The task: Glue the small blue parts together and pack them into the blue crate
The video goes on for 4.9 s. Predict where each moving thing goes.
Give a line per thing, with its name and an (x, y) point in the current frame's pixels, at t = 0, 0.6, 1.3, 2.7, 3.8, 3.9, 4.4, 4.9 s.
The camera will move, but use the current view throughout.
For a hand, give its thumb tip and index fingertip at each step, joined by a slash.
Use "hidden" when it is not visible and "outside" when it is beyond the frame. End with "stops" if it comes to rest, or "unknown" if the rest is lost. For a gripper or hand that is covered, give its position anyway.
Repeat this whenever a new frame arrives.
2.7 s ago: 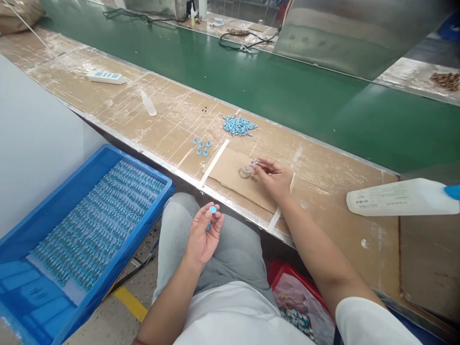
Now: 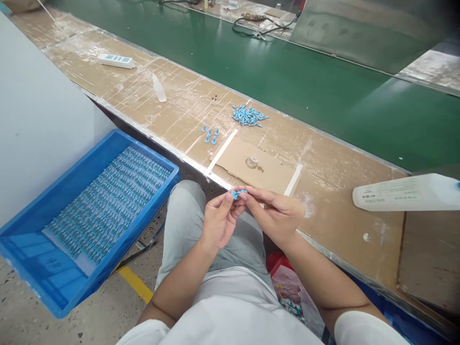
small blue round base: (235, 195) (235, 197) (236, 202) (239, 197) (255, 231) (256, 233) (227, 237) (194, 234)
small blue stem piece: (241, 193) (243, 194) (246, 202) (250, 195) (260, 218) (261, 219) (232, 224) (201, 219)
left hand: (232, 194)/(237, 189) (232, 196)/(236, 191) (234, 201)/(241, 198) (239, 210)/(239, 192) (256, 237)/(251, 226) (257, 239)/(252, 227) (229, 244)/(221, 231) (192, 244)/(188, 227)
right hand: (244, 199)/(246, 188) (242, 199)/(248, 182) (241, 204)/(252, 186) (243, 199)/(251, 189) (252, 222)/(251, 206) (252, 221)/(252, 204) (226, 227)/(229, 212) (196, 221)/(198, 208)

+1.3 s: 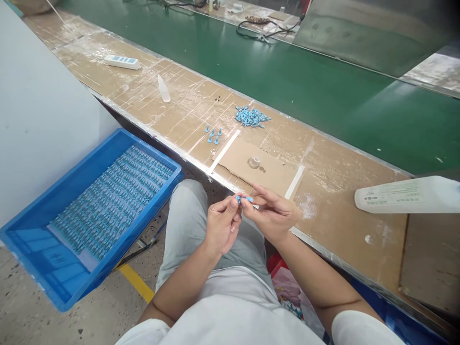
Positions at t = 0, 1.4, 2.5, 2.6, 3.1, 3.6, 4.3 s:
small blue round base: (238, 199) (241, 195) (257, 228) (257, 230) (229, 233) (197, 229) (206, 144)
small blue stem piece: (248, 199) (252, 193) (262, 215) (262, 216) (234, 220) (205, 214) (207, 140)
left hand: (236, 198)/(243, 196) (241, 207)/(241, 190) (258, 234)/(252, 223) (258, 236)/(253, 224) (231, 240)/(223, 227) (195, 238)/(191, 222) (174, 188)/(181, 184)
right hand: (242, 202)/(254, 184) (245, 197)/(252, 187) (253, 219)/(253, 204) (254, 218)/(253, 202) (228, 224)/(231, 209) (199, 216)/(201, 204) (209, 146)/(210, 143)

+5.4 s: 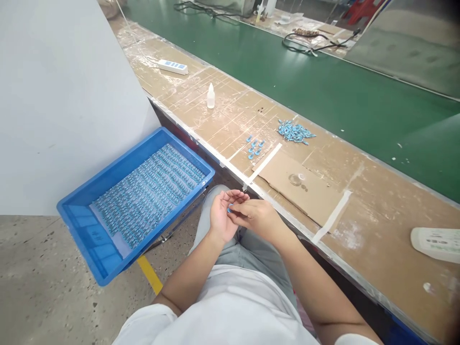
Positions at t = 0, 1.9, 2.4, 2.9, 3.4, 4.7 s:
small blue round base: (229, 209) (233, 196) (244, 198) (254, 204) (257, 204) (267, 199)
small blue stem piece: hidden (302, 143) (315, 166) (320, 181) (318, 172) (319, 171)
left hand: (225, 190)/(237, 192) (231, 197)/(231, 191) (243, 199)/(242, 193) (253, 205)/(252, 200) (256, 206)/(255, 199) (266, 200)/(267, 195)
right hand: (231, 213)/(229, 211) (303, 143)/(305, 144) (320, 167)/(315, 166) (324, 183)/(320, 181) (322, 175)/(322, 170) (321, 174)/(322, 169)

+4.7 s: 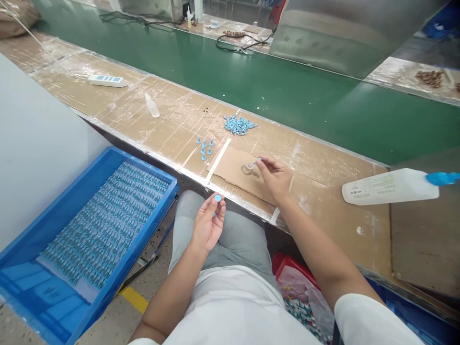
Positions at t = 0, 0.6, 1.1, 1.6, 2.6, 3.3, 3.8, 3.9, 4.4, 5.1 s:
small blue round base: (218, 198) (225, 206) (222, 210) (220, 211) (219, 217) (223, 220) (225, 240) (227, 241) (231, 247) (225, 255)
small blue stem piece: (257, 160) (233, 203) (229, 208) (227, 211) (225, 217) (231, 219) (231, 230) (233, 232) (234, 238) (228, 243)
left hand: (216, 200)/(217, 195) (223, 206)/(227, 199) (222, 209)/(225, 202) (221, 211)/(223, 203) (221, 218)/(223, 209) (226, 223)/(225, 211) (233, 242)/(223, 229) (235, 243)/(224, 230) (237, 247)/(228, 236) (230, 250)/(222, 245)
right hand: (259, 163)/(260, 158) (238, 208)/(239, 197) (234, 211)/(236, 202) (232, 213)/(233, 204) (229, 219)/(230, 211) (232, 222)/(236, 215) (232, 231)/(235, 220) (233, 233)/(235, 222) (235, 239)/(235, 226) (228, 250)/(229, 232)

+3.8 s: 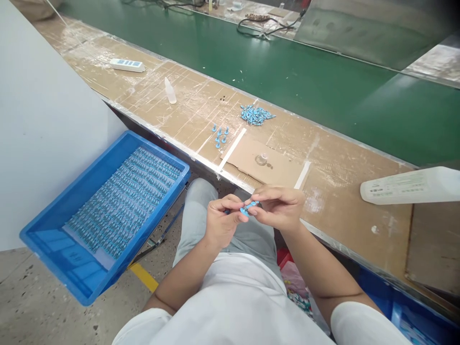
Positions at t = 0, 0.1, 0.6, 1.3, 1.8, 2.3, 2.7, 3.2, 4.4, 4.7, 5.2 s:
small blue round base: (244, 213) (246, 214) (249, 220) (244, 225) (243, 218) (233, 211) (237, 126) (229, 125) stops
small blue stem piece: (252, 204) (253, 205) (255, 209) (249, 214) (248, 207) (235, 200) (240, 120) (230, 121) stops
small blue round base: hidden hidden hidden hidden hidden hidden (198, 209) (191, 206) (219, 182) (220, 184) (227, 198)
left hand: (249, 218)/(240, 207) (250, 220)/(240, 208) (252, 225)/(244, 213) (246, 226)/(238, 221) (245, 223)/(236, 216) (238, 217)/(229, 206) (197, 188)/(205, 191) (191, 193)/(191, 193) (213, 178)/(221, 171) (220, 187)/(219, 178) (229, 200)/(227, 192)
right hand: (248, 211)/(253, 198) (249, 212)/(254, 199) (251, 216)/(253, 203) (245, 225)/(246, 209) (242, 218)/(240, 195) (237, 209)/(234, 190) (240, 123)/(245, 119) (232, 124)/(232, 121) (219, 178)/(220, 167) (221, 183)/(224, 167) (228, 196)/(223, 174)

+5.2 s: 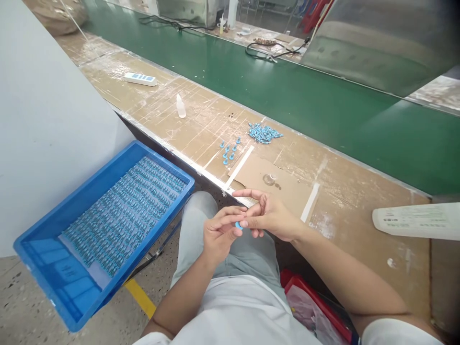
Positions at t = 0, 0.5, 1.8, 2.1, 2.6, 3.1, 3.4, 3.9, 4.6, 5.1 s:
small blue round base: (239, 225) (221, 203) (224, 201) (224, 206) (226, 211) (228, 212) (230, 212) (238, 215) (240, 216) (243, 214)
small blue stem piece: hidden hidden (266, 155) (265, 154) (264, 155) (267, 155) (284, 156) (282, 173) (277, 174) (283, 171)
left hand: (241, 229)/(239, 219) (223, 206)/(216, 196) (224, 204)/(220, 197) (224, 209)/(220, 202) (226, 214)/(221, 206) (228, 215)/(224, 208) (230, 216)/(226, 208) (239, 219)/(235, 211) (239, 219)/(237, 212) (242, 216)/(240, 210)
right hand: (240, 225)/(233, 196) (272, 146)/(273, 145) (267, 159)/(269, 157) (264, 156)/(265, 155) (266, 157)/(265, 155) (267, 157)/(267, 153) (282, 159)/(283, 155) (284, 177)/(282, 174) (281, 176)/(277, 170) (285, 174)/(283, 170)

